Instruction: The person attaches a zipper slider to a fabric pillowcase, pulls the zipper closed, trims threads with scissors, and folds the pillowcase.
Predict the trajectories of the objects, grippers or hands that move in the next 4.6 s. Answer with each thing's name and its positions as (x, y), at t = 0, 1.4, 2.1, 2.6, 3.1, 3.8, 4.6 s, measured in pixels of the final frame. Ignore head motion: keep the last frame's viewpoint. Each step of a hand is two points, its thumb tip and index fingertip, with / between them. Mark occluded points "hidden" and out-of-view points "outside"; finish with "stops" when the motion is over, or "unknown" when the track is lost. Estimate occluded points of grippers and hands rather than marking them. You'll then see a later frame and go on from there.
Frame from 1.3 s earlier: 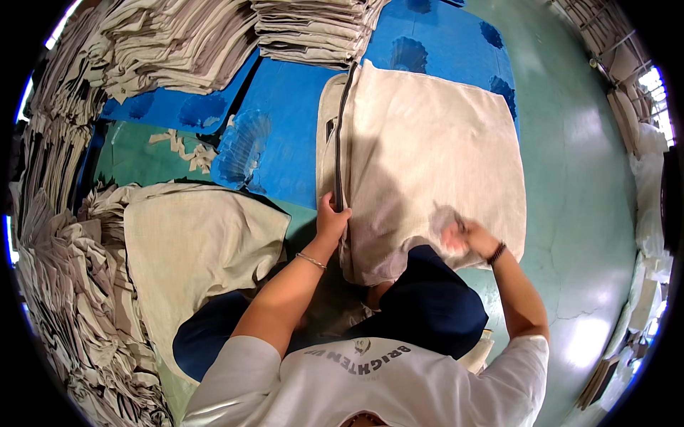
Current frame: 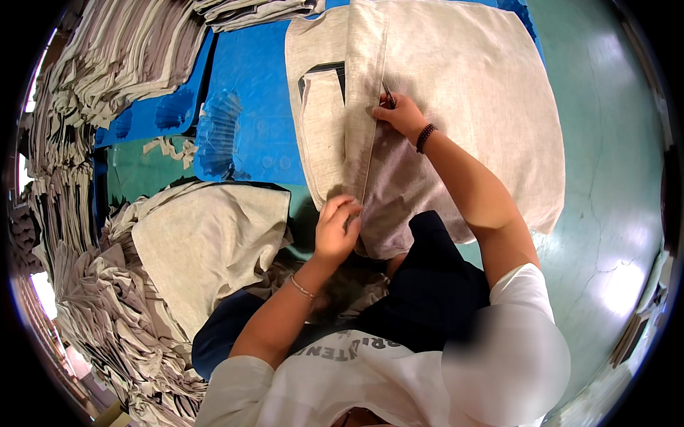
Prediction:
small black thread snips: (388, 98) (373, 125) (380, 126) (387, 120) (367, 77) (376, 122) (316, 127)
left hand: (356, 220)/(358, 209) (370, 133)/(369, 123) (366, 123)/(364, 123) (346, 129)/(348, 132) (293, 223)/(301, 218) (323, 194)/(315, 183) (343, 195)/(340, 173)
right hand: (374, 110)/(376, 107) (378, 128)/(373, 97) (394, 133)/(389, 124) (391, 126)/(394, 118) (355, 77)/(347, 66) (365, 124)/(358, 120) (319, 135)/(311, 118)

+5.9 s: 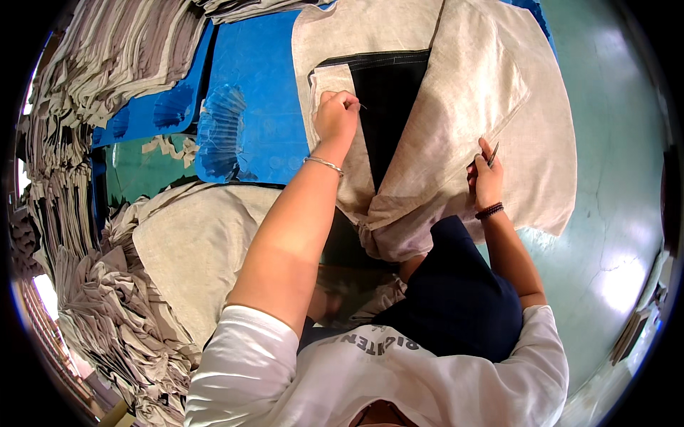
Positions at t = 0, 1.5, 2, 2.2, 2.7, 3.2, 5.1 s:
beige pillowcase with black zipper: (438, 117) (448, 131) (443, 127) (438, 134) (438, 137) (437, 140) (435, 149)
small black thread snips: (492, 157) (482, 160) (510, 152) (507, 137) (488, 153) (414, 187) (399, 223)
left hand: (355, 107)/(352, 102) (397, 228)/(410, 203) (375, 240)/(376, 226) (348, 242)/(348, 236) (377, 229)/(377, 217) (378, 221)/(374, 219) (390, 254)/(395, 258)
right hand: (479, 159)/(479, 144) (473, 155)/(472, 146) (494, 147)/(492, 134) (493, 134)/(495, 116) (473, 150)/(471, 134) (406, 189)/(398, 179) (406, 222)/(389, 207)

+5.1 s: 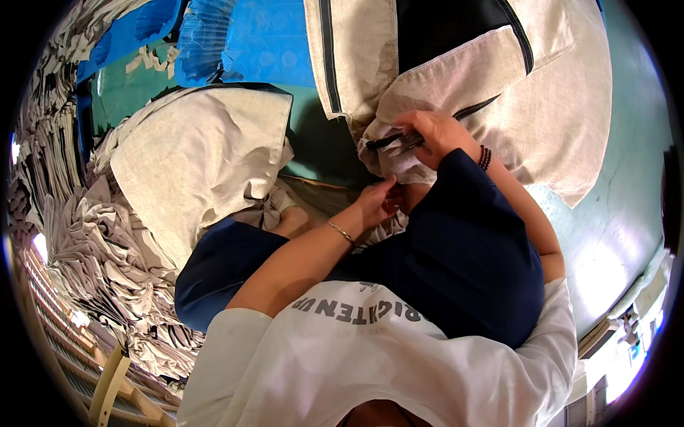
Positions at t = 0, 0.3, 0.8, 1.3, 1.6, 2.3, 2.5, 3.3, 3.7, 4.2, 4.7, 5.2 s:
small black thread snips: (411, 143) (411, 156) (409, 166) (415, 172) (418, 175) (424, 154) (422, 145) (429, 140) (423, 153) (423, 158) (434, 131) (438, 127)
left hand: (392, 178)/(397, 184) (396, 187)/(394, 190) (393, 197)/(394, 201) (386, 208)/(388, 212) (385, 189)/(386, 189) (376, 170)/(372, 159) (386, 180)/(379, 159) (379, 152)/(384, 163) (400, 176)/(397, 162) (383, 148)/(385, 148) (395, 173)/(392, 146) (400, 161)/(401, 147)
right hand: (420, 144)/(403, 122) (423, 159)/(403, 144) (418, 167)/(400, 156) (421, 173)/(407, 166) (430, 179)/(415, 170) (415, 164)/(411, 154) (415, 159)/(412, 152) (419, 148)/(420, 143) (414, 161)/(415, 162) (423, 167)/(418, 150) (426, 143)/(422, 143) (431, 140)/(427, 141)

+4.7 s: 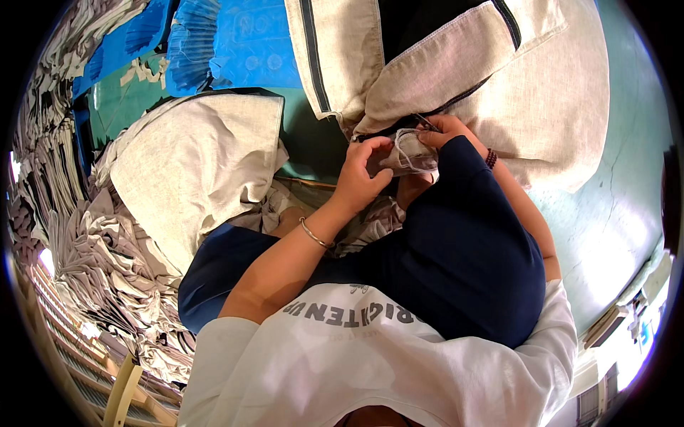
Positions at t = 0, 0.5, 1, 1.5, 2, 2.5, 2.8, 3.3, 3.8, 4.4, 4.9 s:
beige pillowcase with black zipper: (454, 64) (456, 63) (453, 60) (453, 62) (454, 54) (452, 56) (449, 57) (451, 57) (456, 39) (459, 31) (459, 24)
small black thread snips: (427, 124) (431, 119) (430, 123) (415, 162) (414, 166) (387, 144) (369, 130) (337, 107) (346, 99) (376, 83) (374, 81)
left hand: (390, 168)/(386, 141) (393, 156)/(393, 142) (387, 156)/(392, 146) (346, 141)/(341, 128) (331, 119)/(332, 121) (329, 128)/(328, 129) (330, 131)/(329, 133) (325, 142)/(321, 143) (316, 108)/(308, 97) outside outside
right hand: (420, 136)/(416, 137) (425, 133)/(421, 134) (422, 136)/(419, 136) (412, 176)/(415, 164) (413, 180)/(402, 163) (361, 122)/(355, 116) (350, 124)/(343, 119) (360, 111)/(345, 99) (366, 105)/(353, 87) (366, 91)/(373, 86) (365, 90)/(372, 85)

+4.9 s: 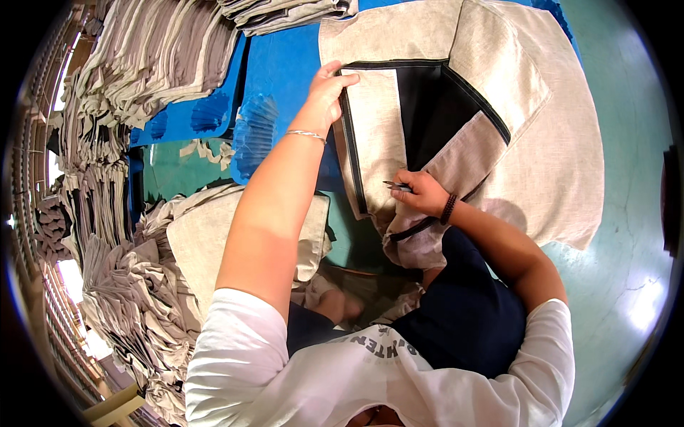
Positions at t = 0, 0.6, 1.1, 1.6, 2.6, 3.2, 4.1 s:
beige pillowcase with black zipper: (462, 130) (465, 130) (464, 131) (501, 135) (504, 151) (488, 150) (487, 156)
small black thread snips: (400, 187) (401, 186) (398, 186) (388, 208) (451, 185) (512, 159) (533, 162)
left hand: (358, 76)/(349, 64) (333, 69)/(332, 64) (330, 103)/(327, 106) (433, 140)/(435, 103) (398, 217)/(402, 194) (379, 235)/(374, 227) (375, 218)/(370, 205)
right hand: (393, 194)/(398, 190) (394, 193)/(399, 189) (394, 193)/(398, 188) (395, 212)/(391, 201) (434, 196)/(431, 175) (500, 159)/(491, 149) (520, 158)/(513, 147)

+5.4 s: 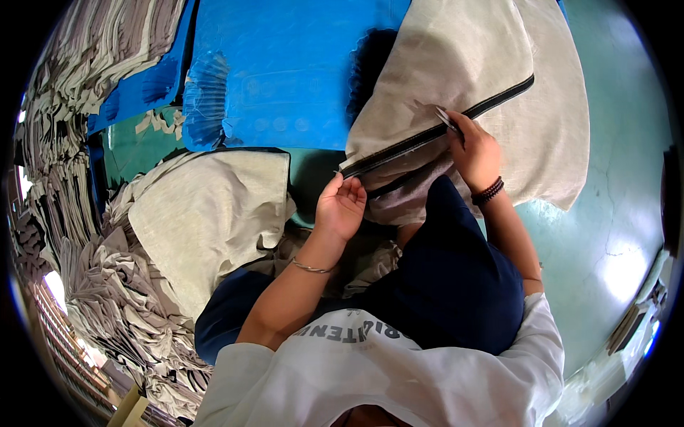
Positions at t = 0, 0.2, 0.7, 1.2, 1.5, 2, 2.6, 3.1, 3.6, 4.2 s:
small black thread snips: (450, 124) (456, 123) (419, 130) (459, 95) (434, 123) (379, 155) (376, 164) (403, 147) (386, 157) (519, 113)
left hand: (336, 173)/(341, 177) (347, 173)/(355, 176) (371, 161)/(380, 163) (371, 162)/(378, 164) (371, 165)/(379, 166) (367, 170)/(370, 166) (367, 172)/(369, 168) (377, 167)/(379, 164) (376, 168)/(375, 160) (360, 163)/(359, 163)
right hand: (454, 134)/(452, 113) (452, 126)/(453, 113) (439, 131)/(426, 118) (445, 100)/(445, 106) (416, 133)/(411, 133) (389, 166)/(384, 145) (388, 170)/(381, 156) (412, 154)/(403, 138) (402, 160)/(388, 144) (503, 102)/(503, 102)

